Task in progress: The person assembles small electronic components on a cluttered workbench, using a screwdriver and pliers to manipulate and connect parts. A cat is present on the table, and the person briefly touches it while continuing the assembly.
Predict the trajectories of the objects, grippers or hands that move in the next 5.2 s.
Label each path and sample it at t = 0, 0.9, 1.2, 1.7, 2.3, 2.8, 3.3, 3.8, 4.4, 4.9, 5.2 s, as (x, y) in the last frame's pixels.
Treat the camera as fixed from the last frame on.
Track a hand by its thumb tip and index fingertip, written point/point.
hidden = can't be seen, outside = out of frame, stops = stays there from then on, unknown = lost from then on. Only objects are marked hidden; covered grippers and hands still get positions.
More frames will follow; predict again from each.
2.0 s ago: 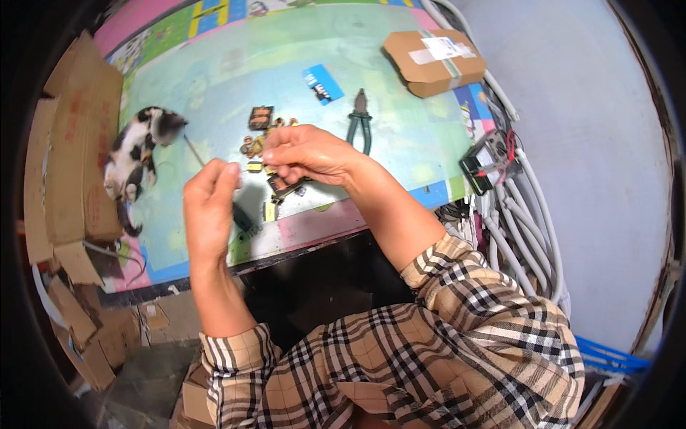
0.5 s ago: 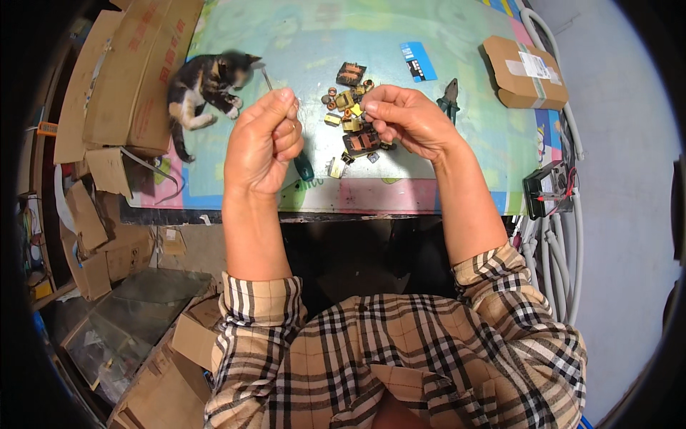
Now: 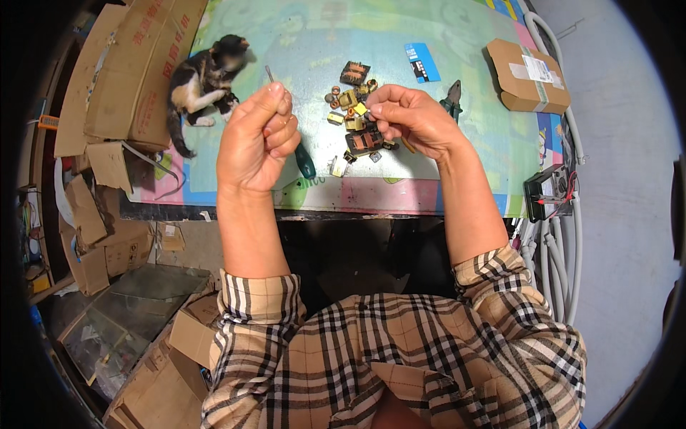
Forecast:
small dark inductor core: (371, 110) (375, 111) (370, 114) (362, 121) (363, 119) (367, 107) (377, 109) (385, 117) (385, 93) (382, 94) (346, 135)
thin copper wire: (283, 90) (253, 98) (249, 122) (288, 117) (342, 113) (330, 107) (318, 106) (322, 106) (308, 103) (286, 93) (306, 103)
left hand: (273, 84)/(279, 107) (242, 85)/(250, 109) (237, 94)/(249, 97) (364, 128)/(364, 139) (340, 110)/(340, 124) (328, 101)/(329, 116) (316, 96)/(317, 111) (316, 101)/(319, 113) (301, 93)/(307, 107) (272, 90)/(286, 93) (302, 87)/(300, 76)
right hand: (379, 109)/(371, 106) (382, 110)/(378, 103) (366, 129)/(358, 127) (374, 120)/(366, 112) (371, 110)/(363, 106) (373, 102)/(367, 107) (383, 95)/(366, 96) (384, 107)/(374, 100) (389, 86)/(386, 92) (386, 92)/(385, 90) (352, 130)/(352, 127)

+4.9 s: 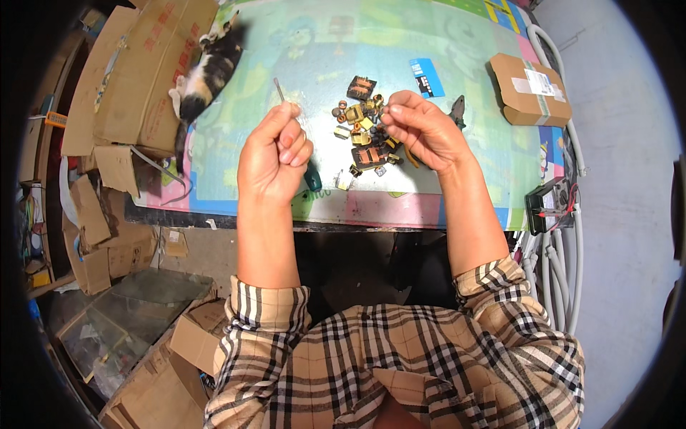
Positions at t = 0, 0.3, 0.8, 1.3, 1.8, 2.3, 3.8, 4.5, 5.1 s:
small dark inductor core: (388, 110) (353, 150) (362, 135) (366, 128) (365, 129) (374, 137) (374, 117) (369, 124) (364, 126)
thin copper wire: (296, 107) (315, 118) (345, 135) (342, 131) (336, 133) (328, 128) hidden hidden (347, 122)
left hand: (283, 104)/(296, 108) (312, 102)/(309, 91) (352, 138)/(348, 136) (347, 131)/(342, 137) (347, 131)/(341, 137) (338, 128)/(335, 130) (349, 136)/(346, 145) (353, 127)/(349, 127) (350, 124)/(349, 128)
right hand: (392, 108)/(391, 106) (358, 145)/(358, 142) (364, 127)/(366, 132) (373, 122)/(367, 118) (370, 128)/(363, 121) (379, 136)/(364, 113) (385, 118)/(375, 100) (373, 120)/(367, 111) (371, 124)/(365, 119)

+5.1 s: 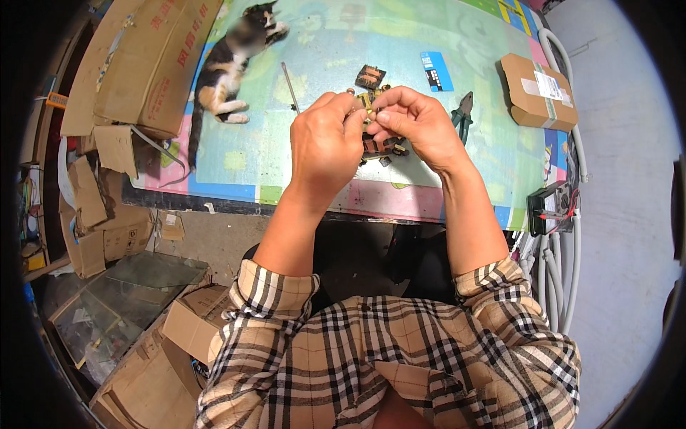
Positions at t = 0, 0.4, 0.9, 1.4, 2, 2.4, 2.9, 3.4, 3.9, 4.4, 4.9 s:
small dark inductor core: (373, 115) (377, 107) (381, 105) (394, 105) (389, 109) (390, 106) (393, 95) (360, 115) (371, 113) (377, 113) (385, 117)
thin copper wire: (357, 109) (351, 111) (347, 112) (333, 106) (325, 101) (313, 98) (319, 105) (345, 93) (349, 100) (352, 104) (346, 102)
left hand: (359, 111)/(358, 115) (357, 113)/(356, 114) (354, 109)/(349, 110) (346, 106)/(341, 107) (337, 105)/(334, 105) (325, 95)/(321, 100) (339, 106)/(337, 116) (347, 107)/(347, 90) (352, 111)/(349, 105) (352, 114)/(350, 110) (349, 112)/(345, 110)
right hand: (380, 112)/(374, 108) (383, 108)/(375, 106) (389, 102)/(379, 108) (402, 91)/(389, 105) (395, 101)/(380, 104) (396, 102)/(381, 105) (398, 93)/(386, 93) (366, 120)/(368, 112) (378, 110)/(367, 106) (381, 107)/(371, 109) (388, 110)/(375, 102)

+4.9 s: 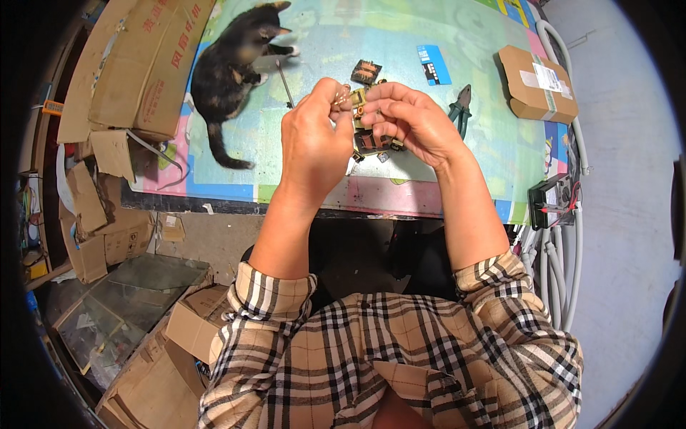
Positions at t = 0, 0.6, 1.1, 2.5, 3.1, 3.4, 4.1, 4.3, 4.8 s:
small dark inductor core: (381, 113) (379, 105) (390, 93) (395, 90) (421, 80) (415, 81) hidden hidden hidden
thin copper wire: (341, 99) (325, 94) (326, 95) (312, 92) (306, 91) (304, 92) (337, 105) (338, 105) (330, 114)
left hand: (344, 108)/(340, 107) (332, 103)/(328, 99) (334, 104)/(329, 103) (324, 105)/(319, 101) (317, 104)/(311, 103) (315, 105)/(310, 101) (351, 116)/(340, 118) (351, 118)/(340, 118) (340, 122)/(324, 123)
right hand: (383, 105)/(370, 97) (384, 98)/(373, 98) (398, 84)/(384, 92) (403, 79)/(393, 89) (429, 68)/(415, 76) (420, 73)/(410, 80) (431, 72)/(414, 79) (433, 70)/(417, 76) (420, 70)/(407, 77)

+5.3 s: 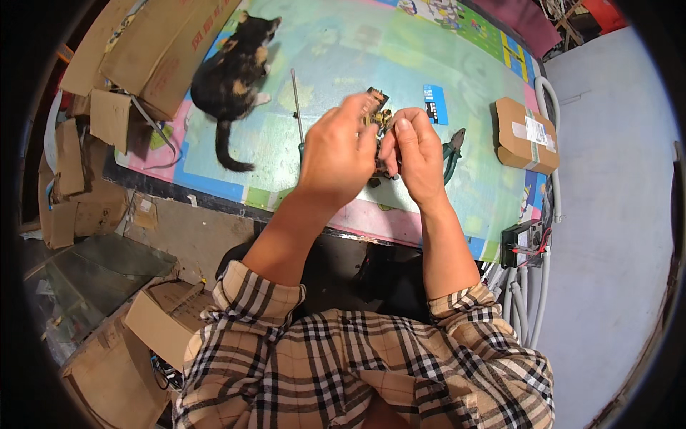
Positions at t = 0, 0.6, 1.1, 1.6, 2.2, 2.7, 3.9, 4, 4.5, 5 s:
thin copper wire: (367, 114) (344, 105) (327, 98) (372, 122) (405, 114) (380, 133) (373, 142) (372, 142) (363, 141) (370, 128)
left hand: (372, 125)/(369, 105) (385, 142)/(378, 146) (296, 78)/(335, 85) (360, 109)/(381, 110) (353, 121)/(358, 114) (376, 158)/(376, 128) (371, 137)/(359, 139) (367, 136)/(356, 139) (355, 131)/(360, 149) (321, 105)/(325, 112)
right hand: (401, 120)/(391, 126) (424, 112)/(418, 119) (336, 250)/(335, 244) (369, 134)/(378, 129) (410, 119)/(410, 124) (372, 151)/(371, 153) (382, 136)/(373, 144) (382, 137)/(374, 143) (374, 137)/(383, 138) (376, 130)/(380, 133)

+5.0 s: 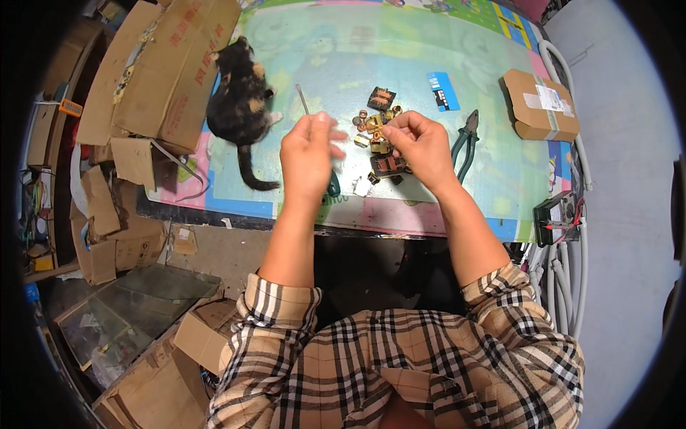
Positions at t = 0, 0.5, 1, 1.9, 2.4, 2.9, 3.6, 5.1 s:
thin copper wire: (378, 129) (376, 133) (367, 134) (357, 146) hidden hidden hidden hidden
small flat cardboard box with white label: (540, 106) (540, 106) (540, 106) (540, 106) (543, 108) (558, 111) (561, 113) (568, 111)
left hand: (325, 116)/(331, 121) (361, 131)/(365, 120) (366, 138)/(362, 117) (356, 140)/(357, 155) (362, 134)/(364, 149) (360, 128)/(360, 142) (378, 140)/(374, 152) (357, 133)/(344, 133)
right hand: (383, 130)/(389, 132) (384, 131)/(389, 134) (373, 139)/(376, 139) (364, 151)/(367, 148) (517, 126)/(510, 126) (585, 106)/(580, 109) (454, 118)/(450, 114) (569, 124)/(578, 120)

